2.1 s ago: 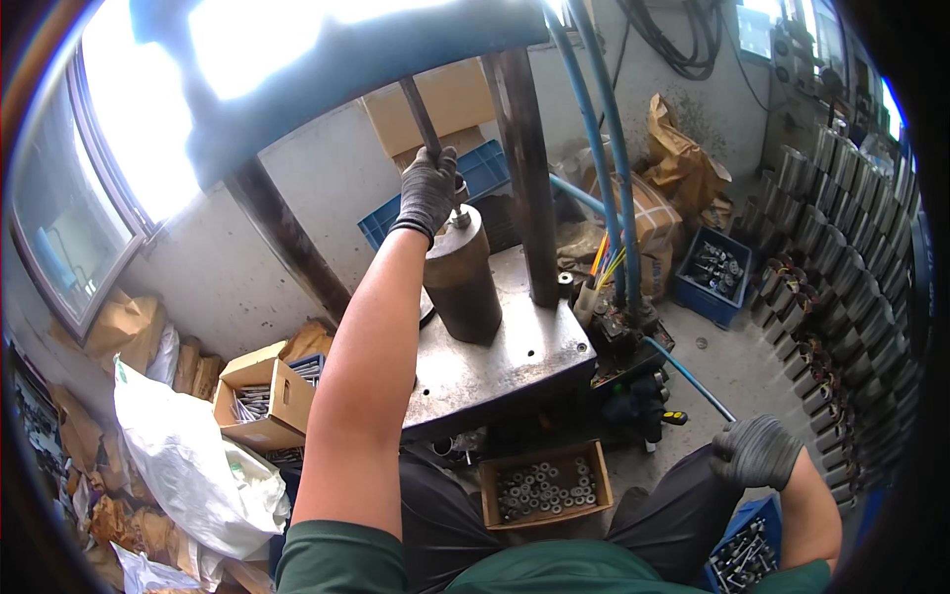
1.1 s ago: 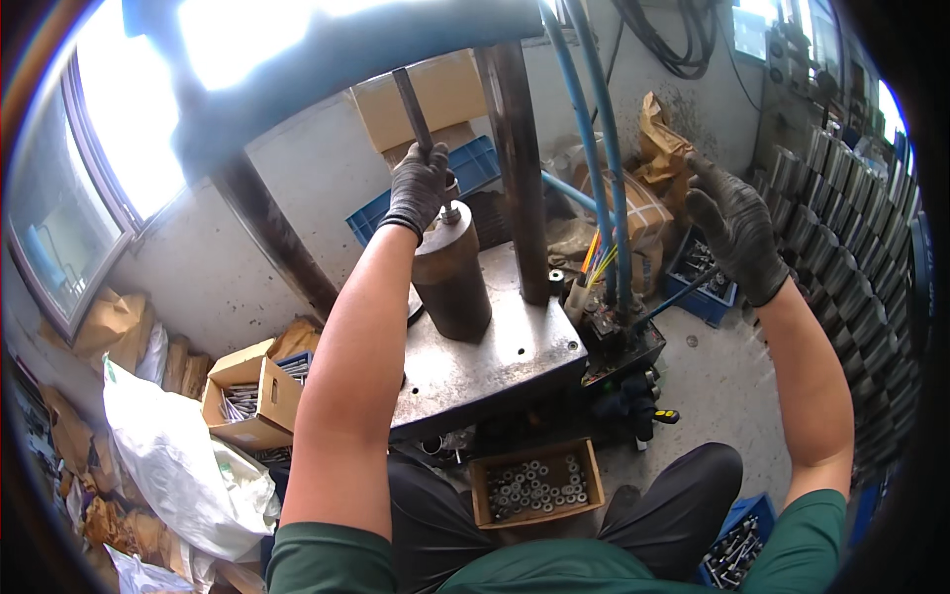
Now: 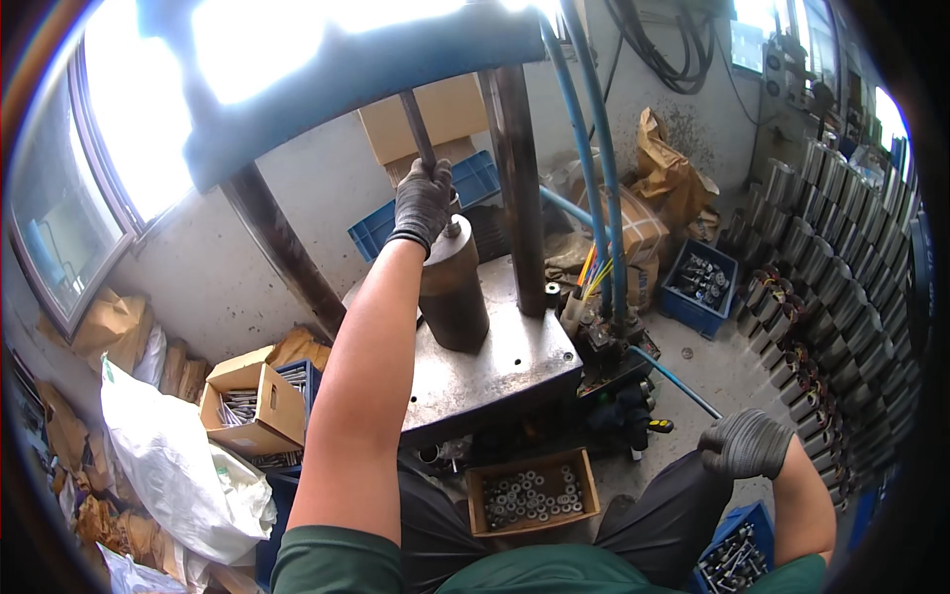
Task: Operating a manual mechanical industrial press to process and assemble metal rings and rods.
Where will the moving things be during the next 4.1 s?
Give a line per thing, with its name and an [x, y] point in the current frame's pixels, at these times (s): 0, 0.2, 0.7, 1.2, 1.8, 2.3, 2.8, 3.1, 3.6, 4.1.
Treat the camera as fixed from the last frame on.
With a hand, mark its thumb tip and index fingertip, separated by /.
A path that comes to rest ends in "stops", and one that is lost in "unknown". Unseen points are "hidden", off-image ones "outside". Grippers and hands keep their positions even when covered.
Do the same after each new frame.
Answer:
blue press lever with ball knob: [678, 383] [675, 379] [676, 380] [677, 382] [672, 369] [661, 304] [688, 361] stops
thick steel push rod: [420, 134] [413, 135] [414, 134] [414, 134] [412, 135] [413, 137] [432, 342] [473, 376] stops
steel shaft with rotor ring: [448, 205] [445, 205] [445, 206] [446, 206] [445, 206] [443, 206] [497, 411] [496, 426] [504, 449] [627, 442]
left hand: [444, 161]/[439, 173] [439, 161]/[435, 170] [440, 160]/[435, 170] [439, 162]/[436, 173] [439, 161]/[435, 171] [439, 167]/[440, 174] [468, 369]/[490, 381] [479, 392]/[495, 404] [525, 465]/[533, 453] [413, 350]/[406, 334]
right hand: [711, 456]/[708, 445] [708, 444]/[707, 437] [704, 447]/[706, 439] [709, 448]/[707, 440] [711, 413]/[712, 405] [658, 214]/[676, 202] [695, 307]/[706, 274] [608, 454]/[611, 434] [538, 438]/[506, 448] [623, 483]/[613, 475]

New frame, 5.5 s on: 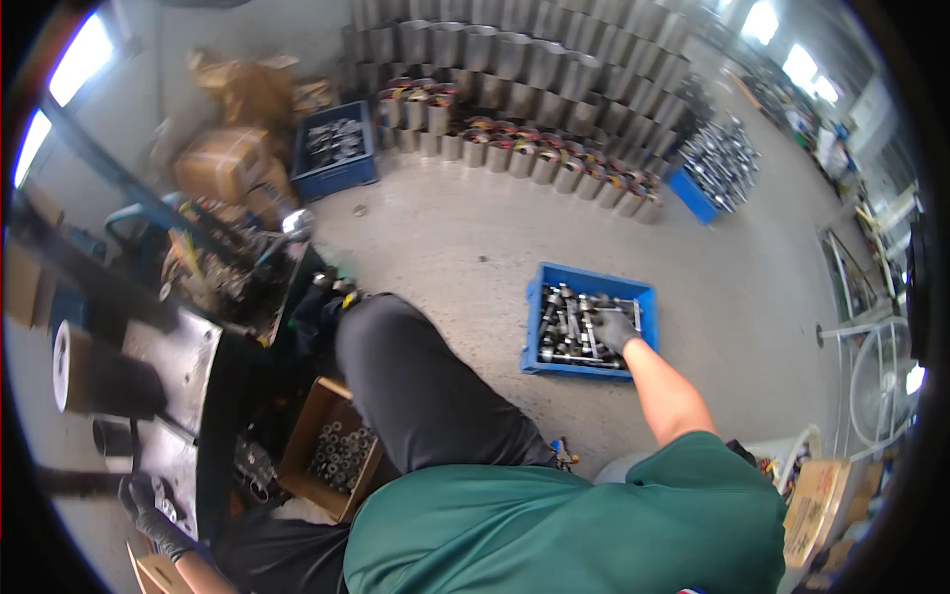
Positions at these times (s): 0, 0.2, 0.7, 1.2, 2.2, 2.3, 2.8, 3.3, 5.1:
perforated metal ring: [173, 511] [173, 511] [173, 511] [173, 511] [173, 511] [173, 511] [173, 511] [174, 511] [137, 481]
left hand: [132, 488]/[127, 479] [168, 563]/[163, 556] outside outside outside outside outside [193, 487]/[178, 507] [162, 455]/[149, 459]
right hand: [592, 328]/[593, 316] [578, 331]/[583, 312] [372, 277]/[367, 273] [303, 273]/[295, 277] [327, 290]/[324, 277] [317, 300]/[325, 283] [337, 310]/[351, 307] [331, 318]/[344, 316] [320, 315]/[314, 313]

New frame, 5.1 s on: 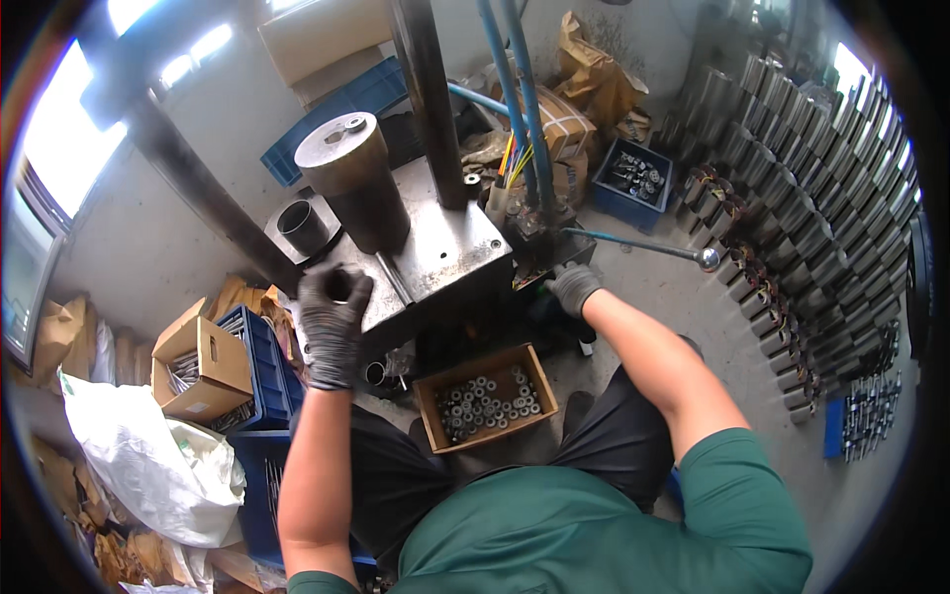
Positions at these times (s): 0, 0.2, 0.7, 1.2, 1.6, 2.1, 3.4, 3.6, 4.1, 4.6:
perforated metal ring: [338, 284] [422, 311] [498, 300] hidden hidden hidden [489, 295] [483, 295] hidden hidden
dark blue cloth: [551, 312] [545, 316] [553, 291] [502, 304] [497, 302] [493, 301] [516, 281] [506, 271] [492, 296] [496, 305]
left hand: [362, 285]/[340, 276] [461, 305]/[450, 294] [517, 324]/[493, 270] [519, 327]/[498, 279] [520, 324]/[480, 269] [507, 334]/[463, 262] [494, 317]/[484, 299] [485, 316]/[478, 297] [496, 314]/[488, 294] [491, 320]/[488, 303]
right hand: [557, 299]/[550, 293] [554, 308]/[551, 300] [580, 255]/[574, 254] [520, 291]/[515, 284] [495, 310]/[493, 288] [497, 296]/[486, 294] [516, 277]/[517, 272] [507, 283]/[501, 270] [489, 303]/[487, 284] [498, 302]/[488, 284]

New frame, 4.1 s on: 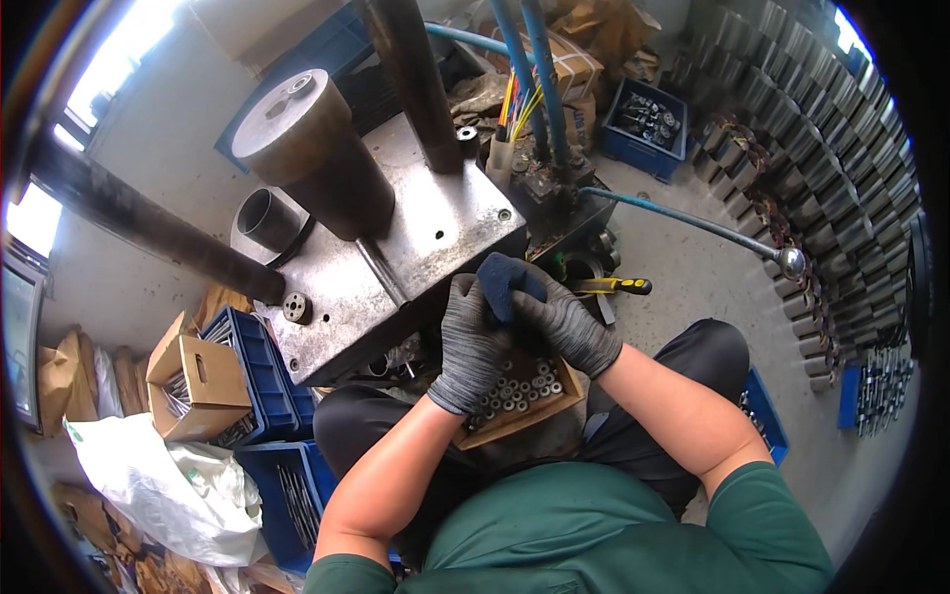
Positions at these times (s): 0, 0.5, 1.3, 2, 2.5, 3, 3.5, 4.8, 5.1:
perforated metal ring: hidden hidden hidden [537, 329] [499, 301] [504, 306] [511, 297] [475, 287] [498, 303]
dark blue cloth: [509, 285] [517, 302] [491, 297] [543, 259] [531, 268] [523, 280] [537, 278] [530, 283] [491, 290]
left hand: [515, 303]/[503, 279] [510, 313]/[505, 292] [515, 319]/[524, 297] [546, 353]/[538, 318] [512, 319]/[493, 291] [505, 312]/[497, 286] [509, 309]/[511, 299] [465, 292]/[490, 286] [492, 305]/[516, 292]
right hand: [506, 296]/[501, 266] [519, 298]/[503, 271] [520, 336]/[505, 271] [540, 261]/[536, 233] [527, 287]/[521, 251] [526, 280]/[505, 259] [532, 285]/[526, 256] [522, 293]/[528, 248] [508, 329]/[506, 253]

